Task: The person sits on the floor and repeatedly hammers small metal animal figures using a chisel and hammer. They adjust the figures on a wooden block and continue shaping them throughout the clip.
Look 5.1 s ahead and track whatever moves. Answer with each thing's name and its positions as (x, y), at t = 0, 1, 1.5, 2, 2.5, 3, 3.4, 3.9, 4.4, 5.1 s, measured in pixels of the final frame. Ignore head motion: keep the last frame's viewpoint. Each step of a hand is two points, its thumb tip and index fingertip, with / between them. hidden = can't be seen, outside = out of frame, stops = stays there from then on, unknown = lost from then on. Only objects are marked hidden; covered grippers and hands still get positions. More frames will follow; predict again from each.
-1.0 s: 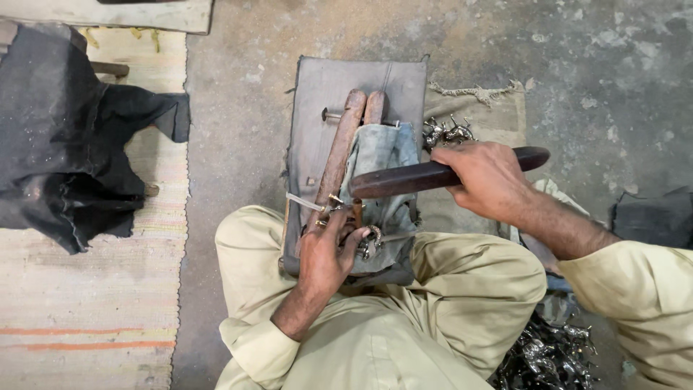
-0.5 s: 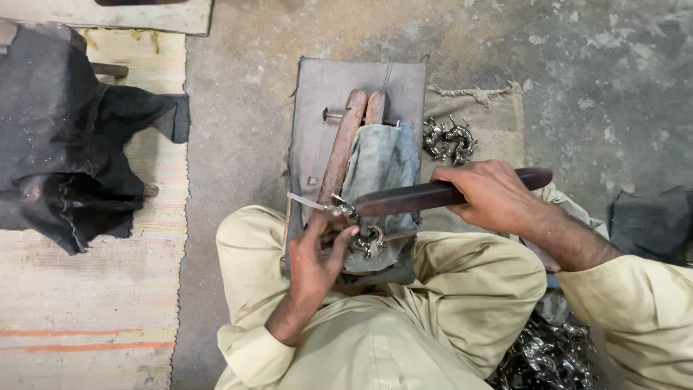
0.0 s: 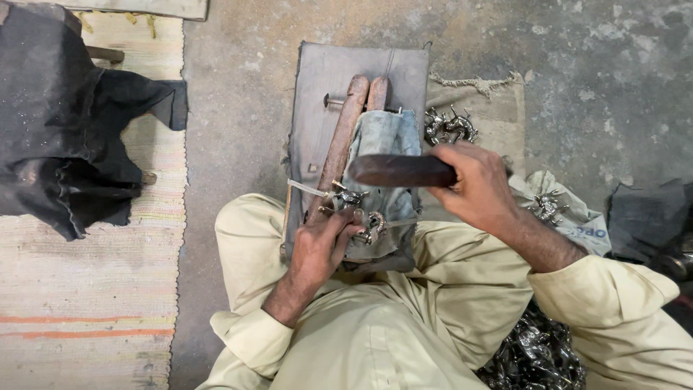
long dark wooden hammering stick: (431, 170) (462, 182) (466, 185) (477, 183) (439, 158) (463, 167) (461, 169) (468, 169) (441, 186) (476, 204)
left hand: (354, 228)/(354, 212) (352, 222)/(355, 205) (347, 224)/(358, 204) (353, 209)/(344, 193) (365, 210)/(357, 184) (364, 213)/(358, 192) (366, 214)/(360, 193) (364, 216)/(360, 195) (351, 211)/(342, 194) (352, 224)/(363, 207)
right hand: (430, 183)/(431, 158) (464, 188)/(456, 167) (471, 193)/(462, 171) (470, 195)/(457, 171) (446, 183)/(446, 157) (461, 177)/(450, 156) (454, 172)/(453, 152) (467, 176)/(465, 157) (450, 203)/(453, 185) (469, 211)/(476, 195)

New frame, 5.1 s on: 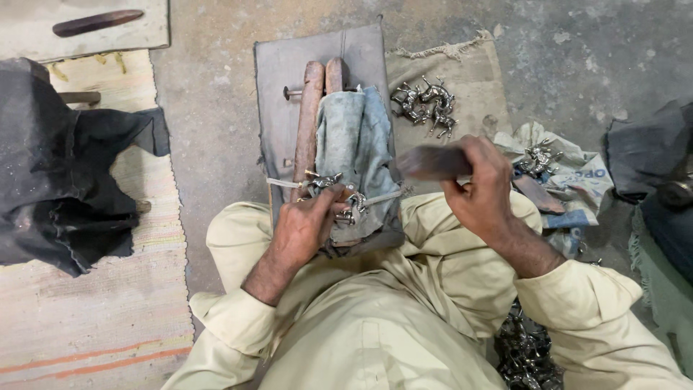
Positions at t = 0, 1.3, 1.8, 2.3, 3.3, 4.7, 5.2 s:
long dark wooden hammering stick: (449, 164) (412, 183) (422, 183) (450, 154) (446, 145) stops
left hand: (335, 210)/(342, 191) (330, 201)/(319, 183) (334, 213)/(330, 200) (337, 207)/(334, 196) (342, 203)/(334, 190) (352, 203)/(340, 190) (353, 202)/(339, 195)
right hand: (446, 172)/(446, 154) (413, 208)/(424, 192) (425, 192)/(420, 168) (437, 160)/(419, 146) (438, 151)/(418, 135) stops

